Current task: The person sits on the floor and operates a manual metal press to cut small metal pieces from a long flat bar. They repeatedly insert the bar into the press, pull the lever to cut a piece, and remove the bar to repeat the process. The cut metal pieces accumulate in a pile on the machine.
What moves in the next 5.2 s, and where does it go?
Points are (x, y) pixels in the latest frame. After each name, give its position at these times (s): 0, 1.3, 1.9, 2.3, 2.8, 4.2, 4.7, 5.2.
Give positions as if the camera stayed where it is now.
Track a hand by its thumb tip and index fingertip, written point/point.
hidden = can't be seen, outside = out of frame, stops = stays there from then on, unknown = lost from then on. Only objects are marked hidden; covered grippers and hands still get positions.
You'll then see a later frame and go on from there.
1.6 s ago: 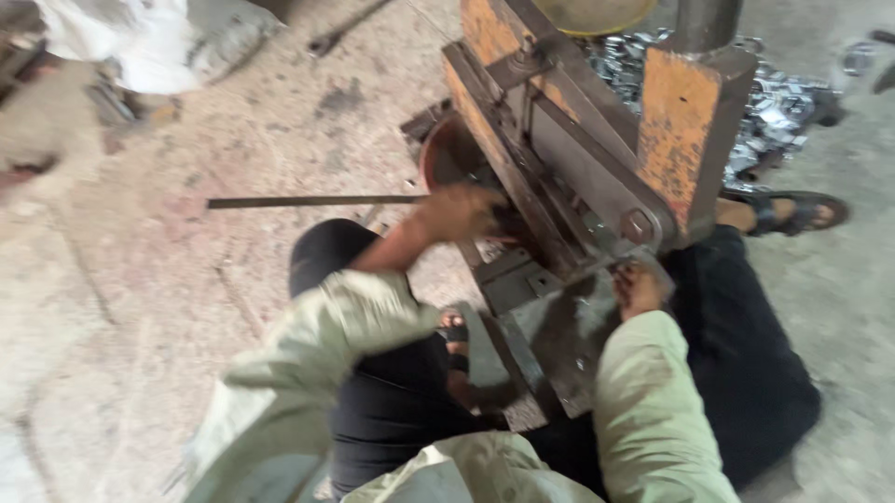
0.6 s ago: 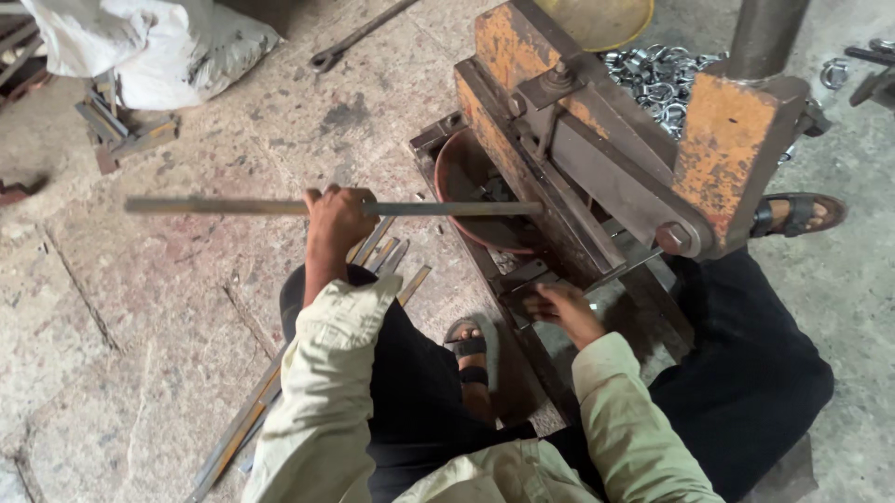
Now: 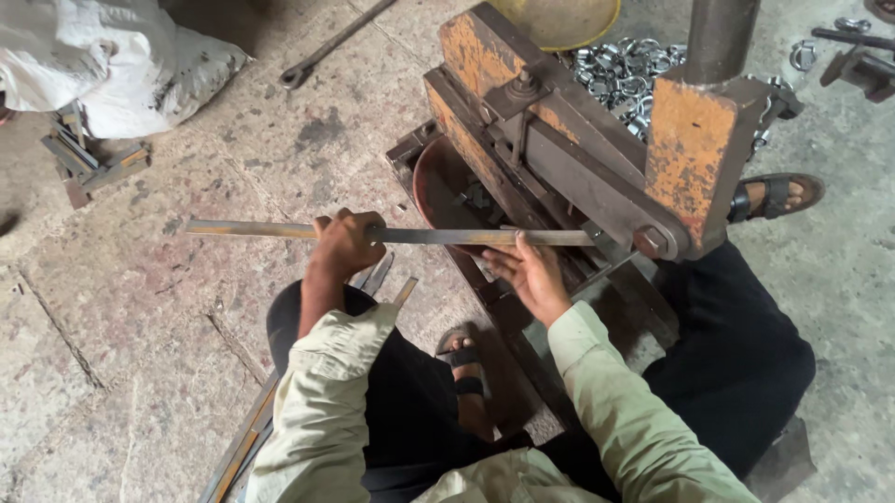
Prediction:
long flat metal bar: (389, 235) (277, 385) (390, 313) (370, 309) (369, 300) (382, 292) (387, 307) (385, 303)
left hand: (376, 247)/(380, 233) (337, 342)/(330, 331) (408, 318)/(402, 297) (406, 297)/(402, 278) (404, 292)/(398, 271) (418, 279)/(406, 271) (421, 280)/(404, 284) (426, 278)/(402, 291)
right hand: (519, 240)/(505, 245) (481, 211)/(464, 228) (502, 241)/(494, 251) (488, 239)/(485, 243) (486, 233)/(482, 238) (494, 236)/(492, 235) (488, 234)/(487, 226) (487, 230)/(484, 230)

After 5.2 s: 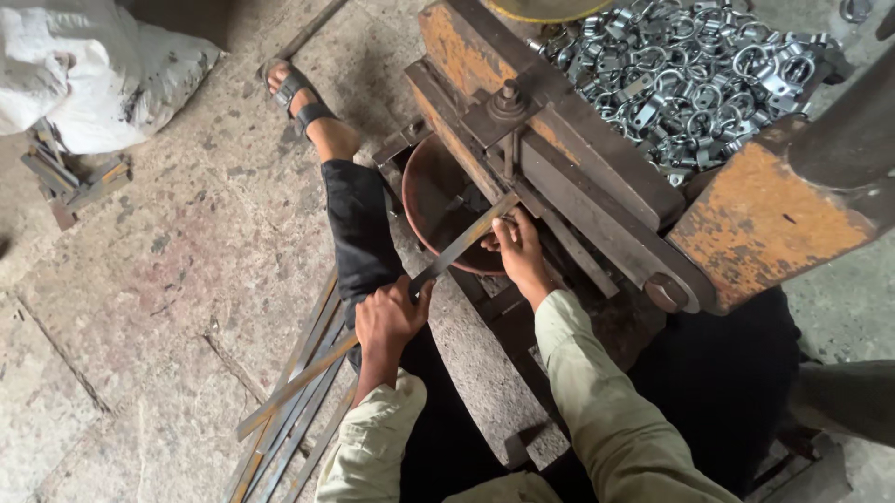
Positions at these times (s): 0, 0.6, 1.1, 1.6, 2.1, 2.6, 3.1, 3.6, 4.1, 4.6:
long flat metal bar: (387, 312) (385, 310) (370, 306) (389, 300) (388, 251) (386, 208) (384, 194) stops
left hand: (431, 283)/(405, 297) (430, 280)/(406, 294) (426, 277)/(396, 288) (426, 291)/(419, 263) (408, 255)/(428, 231) (440, 222)/(434, 202) (443, 216)/(439, 194) stops
right hand: (496, 220)/(493, 219) (495, 221)/(492, 218) (496, 221)/(494, 219) (498, 224)/(497, 223) (510, 235)/(507, 233) (510, 226)/(514, 224) stops

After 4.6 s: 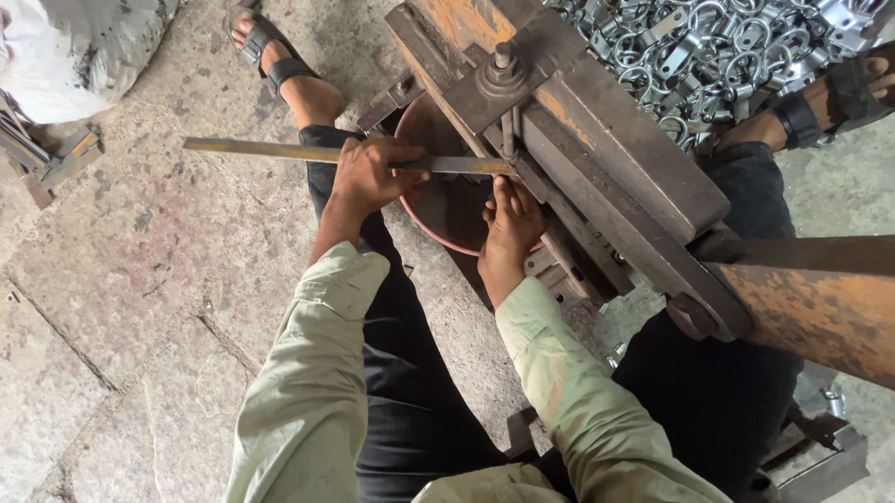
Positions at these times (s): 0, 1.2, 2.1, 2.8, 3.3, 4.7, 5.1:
long flat metal bar: (350, 156) (397, 285) (393, 309) (391, 299) (390, 298) (384, 293) (399, 235)
left hand: (425, 178)/(418, 151) (410, 290)/(411, 264) (423, 305)/(422, 273) (428, 287)/(426, 256) (426, 286)/(426, 256) (416, 289)/(413, 256) (399, 248)/(407, 221)
right hand: (497, 181)/(506, 178) (492, 197)/(485, 197) (498, 218)/(501, 200) (497, 211)/(504, 194) (500, 211)/(506, 196) (492, 205)/(500, 194) (499, 208)/(506, 200)

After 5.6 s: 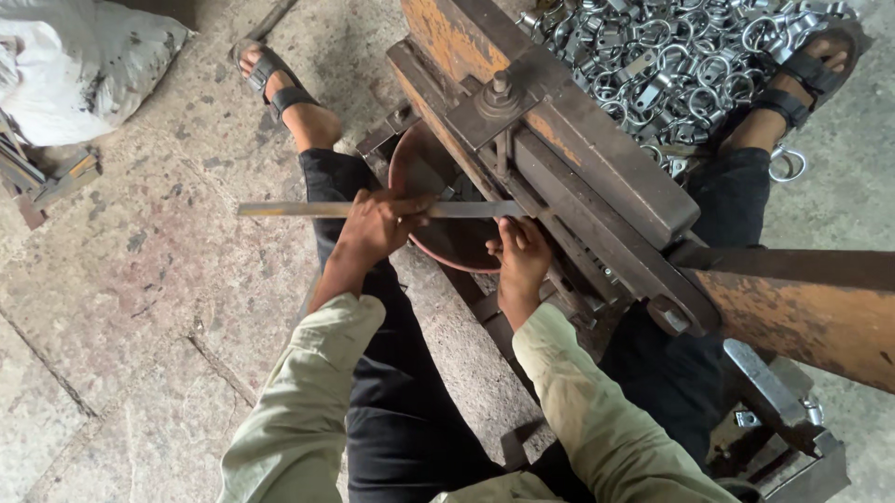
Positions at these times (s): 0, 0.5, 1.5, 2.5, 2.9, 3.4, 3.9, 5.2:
long flat metal bar: (383, 210) (382, 189) (369, 173) (435, 298) (424, 308) (424, 300) (409, 280) (429, 219)
left hand: (426, 220)/(432, 199) (433, 203)/(442, 181) (413, 181)/(434, 172) (412, 329)/(412, 299) (431, 321)/(424, 290) (431, 315)/(426, 285) (419, 297)/(414, 285) (435, 228)/(445, 209)
right hand: (505, 223)/(507, 220) (507, 207)/(504, 206) (491, 233)/(492, 223) (505, 250)/(504, 248) (503, 239)/(502, 228) (500, 230)/(501, 218) (499, 223)/(494, 227) (510, 226)/(513, 223)

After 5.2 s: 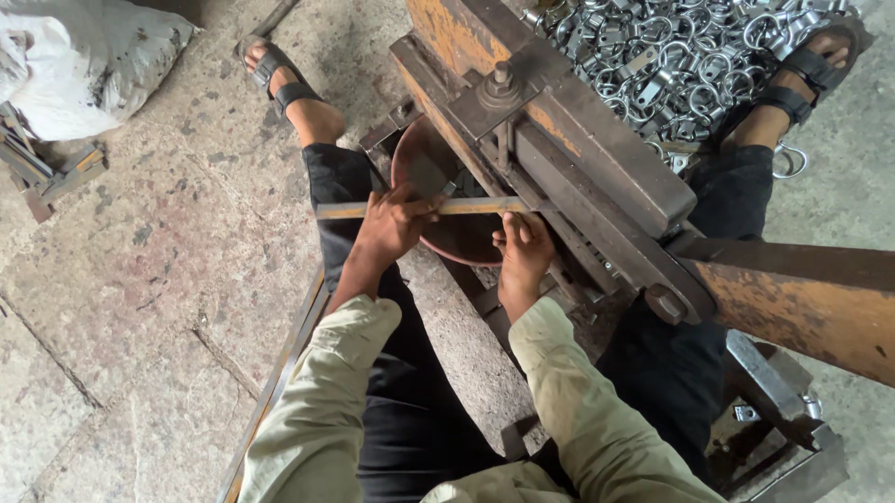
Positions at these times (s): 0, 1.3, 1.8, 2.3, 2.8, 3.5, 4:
long flat metal bar: (425, 208) (415, 180) (416, 183) (451, 273) (466, 281) (453, 280) (456, 276)
left hand: (432, 217)/(442, 197) (434, 190)/(446, 174) (429, 192)/(444, 178) (437, 292)/(440, 266) (459, 304)/(459, 275) (463, 287)/(464, 254) (467, 288)/(466, 252)
right hand: (507, 215)/(511, 212) (501, 203)/(499, 199) (500, 205)/(499, 200) (504, 238)/(501, 235) (515, 252)/(514, 239) (514, 238)/(513, 227) (513, 234)/(512, 227)

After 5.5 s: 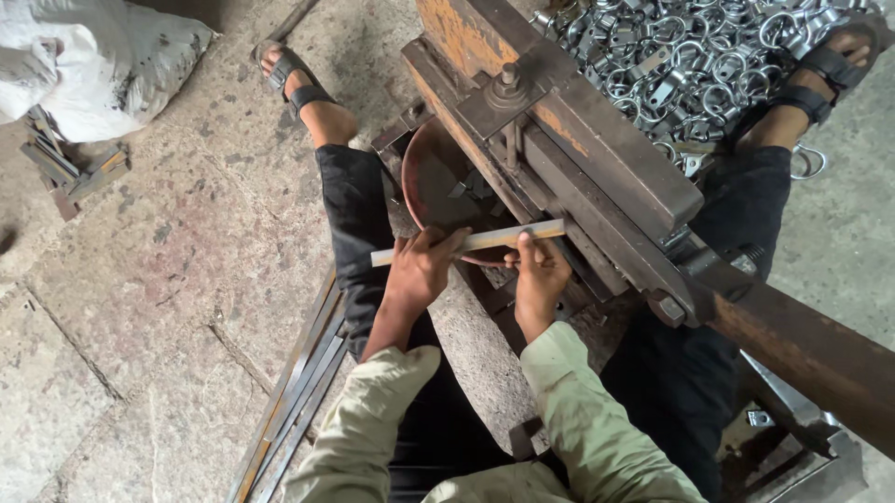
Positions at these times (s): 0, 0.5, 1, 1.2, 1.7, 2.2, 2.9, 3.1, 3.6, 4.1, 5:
long flat metal bar: (468, 243) (483, 205) (458, 192) (458, 191) (454, 191) (451, 188) (494, 244) (498, 261) (509, 248) (502, 242) (497, 239)
left hand: (458, 253)/(466, 229) (480, 219)/(484, 198) (482, 210)/(482, 186) (481, 207)/(483, 184) (477, 206)/(480, 189) (479, 202)/(483, 183) (473, 266)/(474, 237) (473, 298)/(474, 266) (504, 274)/(499, 242) (501, 262)/(497, 232) (498, 256)/(497, 230)
right hand: (525, 236)/(520, 239) (521, 230)/(525, 217) (515, 231)/(521, 209) (514, 231)/(520, 205) (513, 228)/(520, 204) (514, 225)/(518, 201) (528, 234)/(526, 231) (539, 239)/(537, 236) (537, 242)/(538, 228) (528, 233)/(537, 221) (525, 229)/(526, 224)

